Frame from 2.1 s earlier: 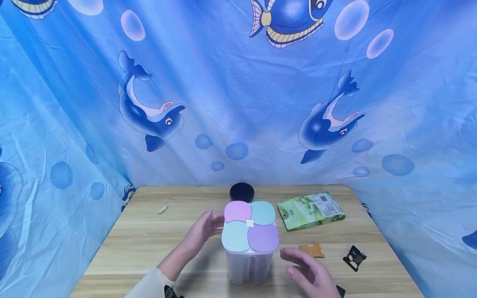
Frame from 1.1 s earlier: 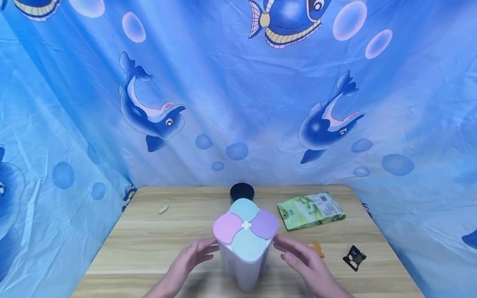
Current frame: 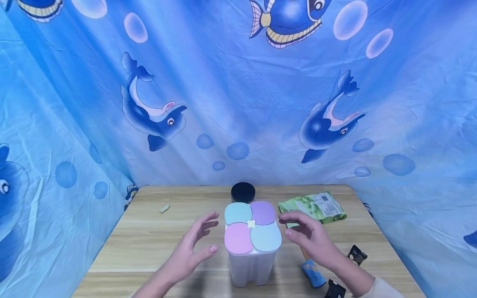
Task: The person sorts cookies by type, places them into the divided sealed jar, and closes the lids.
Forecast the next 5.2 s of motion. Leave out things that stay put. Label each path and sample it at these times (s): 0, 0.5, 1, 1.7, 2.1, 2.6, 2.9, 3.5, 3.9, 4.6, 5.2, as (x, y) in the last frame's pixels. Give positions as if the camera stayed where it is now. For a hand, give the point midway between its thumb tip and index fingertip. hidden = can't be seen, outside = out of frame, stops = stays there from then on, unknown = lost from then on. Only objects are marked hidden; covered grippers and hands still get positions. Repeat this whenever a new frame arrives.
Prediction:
left hand: (212, 231) (225, 219) (227, 223) (227, 222) (227, 222) (227, 223) (227, 224) (247, 232) stops
right hand: (280, 225) (275, 237) (273, 240) (272, 241) (272, 241) (269, 231) (264, 220) (260, 214) (275, 213) (307, 235) (310, 246)

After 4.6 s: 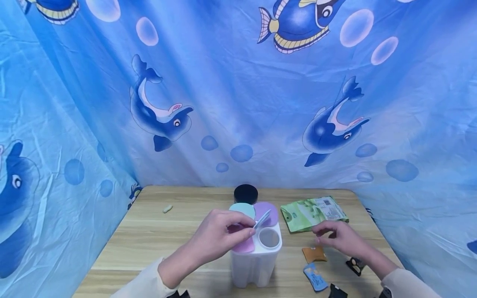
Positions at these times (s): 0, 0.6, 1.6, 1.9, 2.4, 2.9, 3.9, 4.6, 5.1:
orange cookie packet: (315, 253) (312, 254) (313, 253) (314, 253) (313, 252) (308, 227) (271, 232) stops
right hand: (311, 238) (313, 249) (312, 256) (313, 256) (313, 251) (307, 227) (273, 232) (269, 233) (262, 238)

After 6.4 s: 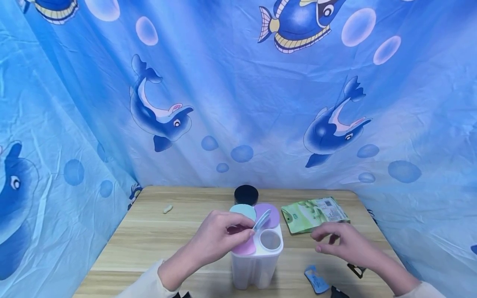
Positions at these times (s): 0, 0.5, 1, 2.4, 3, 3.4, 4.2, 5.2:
blue cookie packet: (317, 279) (317, 279) (317, 279) (317, 278) (318, 262) (308, 245) (282, 232) (268, 240)
right hand: (311, 245) (316, 266) (315, 277) (310, 276) (306, 256) (303, 242) (286, 230) (262, 245)

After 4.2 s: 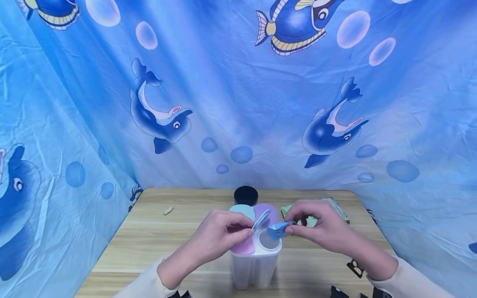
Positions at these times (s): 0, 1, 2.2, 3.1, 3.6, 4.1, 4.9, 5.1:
blue cookie packet: (278, 230) (265, 239) hidden hidden hidden hidden hidden hidden
right hand: (284, 229) (260, 244) (275, 236) (341, 240) (349, 249) (356, 256) (352, 256) (352, 255)

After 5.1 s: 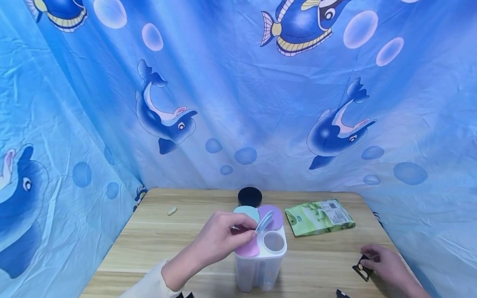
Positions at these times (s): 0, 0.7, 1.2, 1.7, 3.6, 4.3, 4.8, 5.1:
black cookie packet: (364, 267) (361, 259) (345, 235) (307, 224) hidden hidden hidden hidden
right hand: (359, 259) (359, 251) (342, 229) (310, 220) (263, 247) (297, 234) (324, 247) (330, 263)

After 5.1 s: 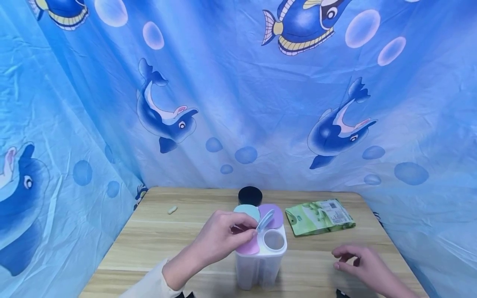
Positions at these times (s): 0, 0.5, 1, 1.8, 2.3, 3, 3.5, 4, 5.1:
black cookie packet: (342, 294) (342, 294) (341, 294) (338, 293) (338, 290) (321, 242) (291, 228) (273, 234) hidden
right hand: (331, 263) (337, 286) (337, 293) (336, 294) (336, 286) (321, 238) (295, 226) (277, 232) (265, 247)

